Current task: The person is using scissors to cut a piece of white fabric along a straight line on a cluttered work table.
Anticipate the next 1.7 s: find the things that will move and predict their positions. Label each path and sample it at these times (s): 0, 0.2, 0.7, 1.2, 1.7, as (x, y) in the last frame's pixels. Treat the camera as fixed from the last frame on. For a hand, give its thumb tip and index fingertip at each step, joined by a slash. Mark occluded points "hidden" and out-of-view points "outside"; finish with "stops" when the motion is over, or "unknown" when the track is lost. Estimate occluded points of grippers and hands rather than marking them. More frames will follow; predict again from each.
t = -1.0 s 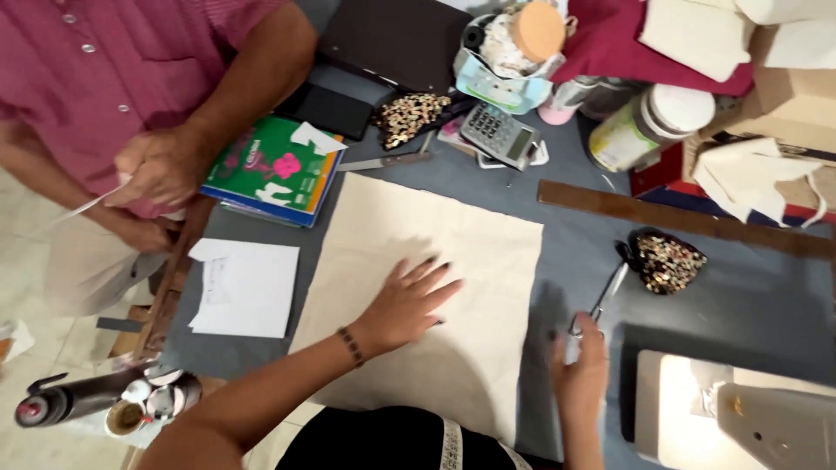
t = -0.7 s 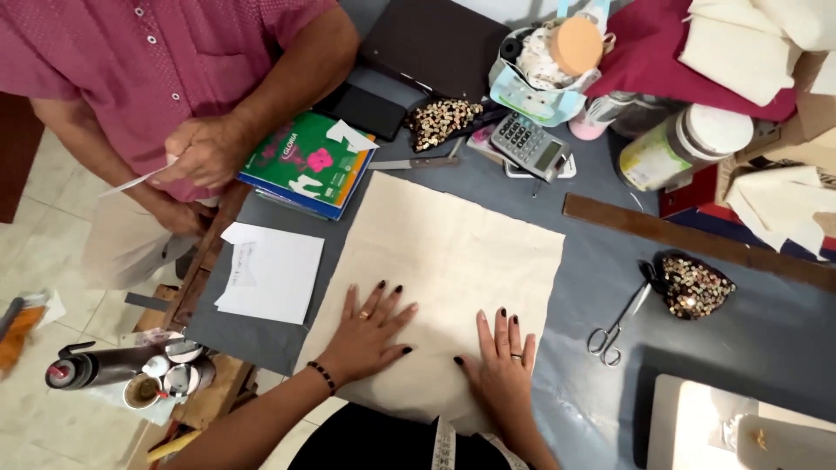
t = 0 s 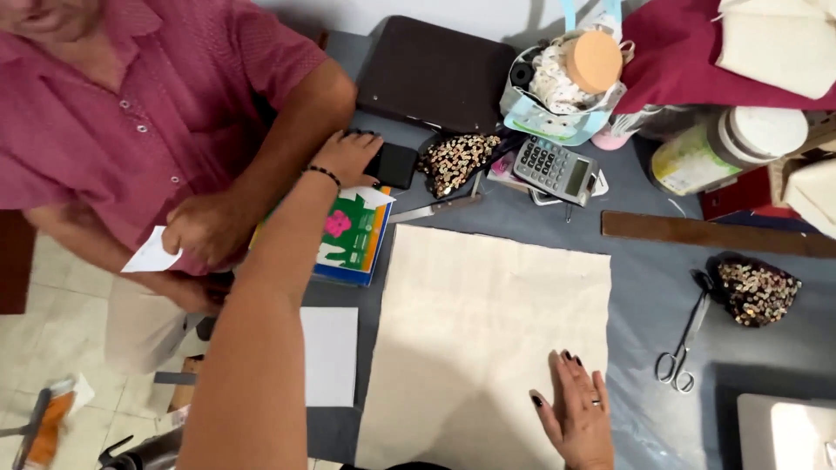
black smartphone: (383, 162) (382, 157) (368, 125) (379, 187) (338, 228)
left hand: (376, 179)/(383, 138) (373, 182)/(391, 137) (375, 166)/(376, 103) (375, 212)/(375, 149) (355, 258)/(314, 207)

